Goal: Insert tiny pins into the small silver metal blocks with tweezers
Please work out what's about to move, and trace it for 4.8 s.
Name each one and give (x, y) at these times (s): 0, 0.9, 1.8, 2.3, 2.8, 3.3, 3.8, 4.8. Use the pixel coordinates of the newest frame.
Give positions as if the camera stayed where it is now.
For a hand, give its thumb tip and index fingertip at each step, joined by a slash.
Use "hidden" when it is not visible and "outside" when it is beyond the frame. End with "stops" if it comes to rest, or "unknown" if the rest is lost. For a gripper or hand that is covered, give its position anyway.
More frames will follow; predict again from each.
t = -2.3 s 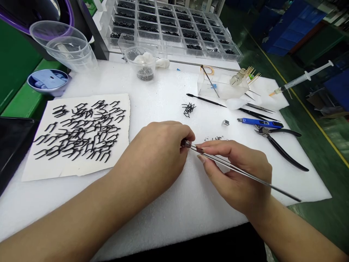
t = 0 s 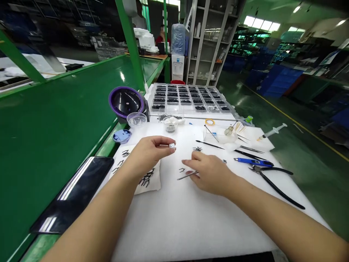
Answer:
metal tweezers: (189, 175) (230, 160) (218, 172) (225, 164) (221, 169) (219, 172) (218, 173) (214, 174)
small silver metal block: (172, 146) (201, 164) (200, 167) (200, 167) (199, 168) stops
small silver metal block: (225, 161) (210, 159) (202, 165) (209, 162) (206, 165) (203, 167) (206, 167) (201, 169)
left hand: (181, 147)/(176, 144) (207, 166)/(204, 164) (203, 171)/(207, 167) (204, 171)/(204, 168) (203, 170)/(201, 167) stops
right hand: (194, 170)/(185, 163) (213, 166)/(210, 160) (208, 170)/(201, 166) (213, 168)/(207, 163) (212, 170)/(204, 164) (210, 172)/(202, 166) (212, 172)/(204, 167) (207, 174)/(199, 170)

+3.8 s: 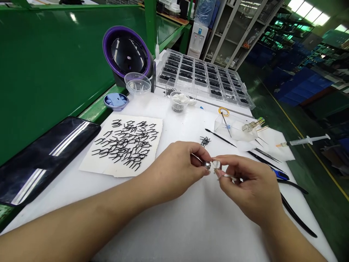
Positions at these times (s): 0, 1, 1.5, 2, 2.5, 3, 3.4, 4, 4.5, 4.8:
metal tweezers: (232, 178) (227, 178) (240, 153) (290, 203) (255, 144) (179, 160) (257, 135) (240, 148) (239, 152) (237, 156)
small silver metal block: (207, 165) (205, 165) (203, 160) (199, 153) (192, 138) (182, 118) (201, 143) (206, 152) (204, 153) (205, 156)
small silver metal block: (216, 164) (210, 166) (234, 157) (239, 158) (239, 158) (239, 158) hidden hidden hidden hidden
black U-shaped clip: (182, 158) (182, 158) (182, 158) (182, 158) (182, 158) (191, 155) (199, 151) (213, 146) (218, 151) (214, 159)
left hand: (210, 171)/(211, 167) (209, 168)/(210, 167) (208, 165)/(207, 160) (205, 161)/(198, 151) unknown
right hand: (222, 173)/(214, 165) (216, 175)/(208, 168) (235, 158)/(234, 161) outside/(264, 212) (230, 155)/(229, 153) (187, 161)/(182, 163) (231, 135)/(218, 132) (218, 148)/(211, 149) (222, 154)/(218, 158) (219, 161)/(217, 165)

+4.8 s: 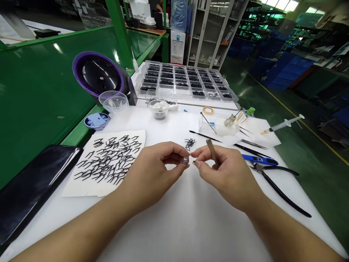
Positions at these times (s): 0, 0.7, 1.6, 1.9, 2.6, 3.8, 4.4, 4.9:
metal tweezers: (214, 154) (217, 157) (213, 160) (210, 159) (208, 159) (208, 161) stops
small silver metal block: (184, 160) (186, 165) (187, 168) (184, 167) (186, 172) stops
left hand: (190, 163)/(191, 160) (186, 166)/(193, 165) (183, 165)/(192, 164) (179, 162)/(192, 156) (181, 169)/(191, 167) (179, 169)/(193, 163) (180, 168)/(195, 163) (182, 171)/(197, 165)
right hand: (198, 163)/(196, 167) (196, 170)/(193, 173) (195, 170)/(193, 174) (195, 171)/(193, 176) (192, 173)/(193, 177) (193, 172)/(193, 176) (193, 175)/(194, 178) (193, 175)/(196, 179)

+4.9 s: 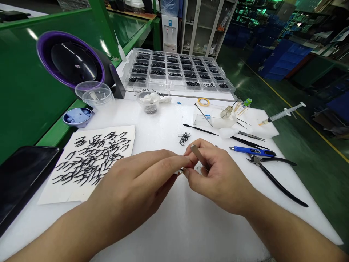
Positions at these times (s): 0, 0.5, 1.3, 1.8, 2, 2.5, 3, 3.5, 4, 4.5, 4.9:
metal tweezers: (201, 159) (199, 159) (198, 159) (204, 148) (204, 146) (196, 152) (201, 155) (199, 156) (198, 157) (204, 149) (206, 149)
small silver metal block: (178, 172) (178, 171) (176, 169) (170, 169) hidden hidden hidden hidden hidden hidden hidden
black U-shaped clip: hidden hidden hidden (188, 161) (183, 155) (177, 157) (175, 159) (174, 160) (176, 158) (180, 154) (181, 153)
left hand: (173, 170)/(189, 163) (174, 170)/(188, 163) (169, 167)/(186, 161) (170, 170)/(177, 171) (181, 166)/(179, 171) (180, 167)/(170, 183) (176, 165)/(168, 180) (173, 168)/(168, 181) (175, 167)/(170, 177) (181, 160)/(177, 161) (181, 158)/(176, 161)
right hand: (186, 173)/(189, 178) (186, 172)/(187, 177) (189, 172)/(191, 178) (188, 157)/(190, 167) (185, 154)/(186, 165) (180, 159)/(175, 167) (175, 165)/(172, 162) (174, 168)/(171, 160) (178, 165)/(175, 167) (183, 158)/(183, 164) (180, 158)/(183, 167)

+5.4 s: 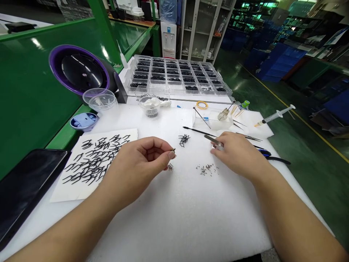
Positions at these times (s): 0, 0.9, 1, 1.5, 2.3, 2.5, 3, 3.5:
metal tweezers: (214, 140) (221, 155) stops
small silver metal block: (214, 146) (183, 160) (182, 161) (182, 162) (183, 162) (184, 162) stops
black U-shaped clip: (173, 151) (181, 163) (181, 163) (181, 164) stops
left hand: (177, 152)/(171, 155) (171, 167)/(176, 169) (172, 166)/(176, 170) (175, 171)/(177, 174) (175, 172)/(178, 172) (174, 169)/(177, 171) (171, 168)/(180, 170) (171, 166)/(179, 169)
right hand: (214, 148)/(214, 151) (186, 165)/(185, 152) (185, 165)/(184, 152) (185, 167)/(184, 154) (183, 169)/(184, 157) (182, 169)/(182, 158) (182, 173)/(182, 159) (182, 174)/(182, 160)

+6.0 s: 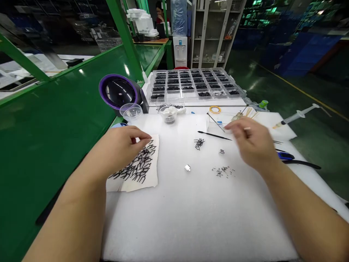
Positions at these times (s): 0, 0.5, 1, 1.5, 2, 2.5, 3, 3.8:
metal tweezers: hidden (197, 149) (194, 150) (223, 158) (278, 172) (293, 174) (290, 176) (300, 180)
black U-shaped clip: hidden hidden hidden (196, 151) (191, 166) (186, 185) hidden hidden
left hand: (155, 143)/(154, 146) (189, 172)/(193, 168) (183, 145)/(185, 146) (193, 153)/(198, 146) (187, 185)/(190, 196) (194, 173)/(197, 169) (216, 183)/(219, 177) (232, 201)/(234, 176)
right hand: (229, 129)/(225, 132) (202, 147)/(201, 150) (202, 147)/(202, 151) (202, 154)/(202, 157) (264, 158)/(254, 177) (255, 173)/(249, 170) (251, 169)/(251, 170) (268, 171)/(270, 174)

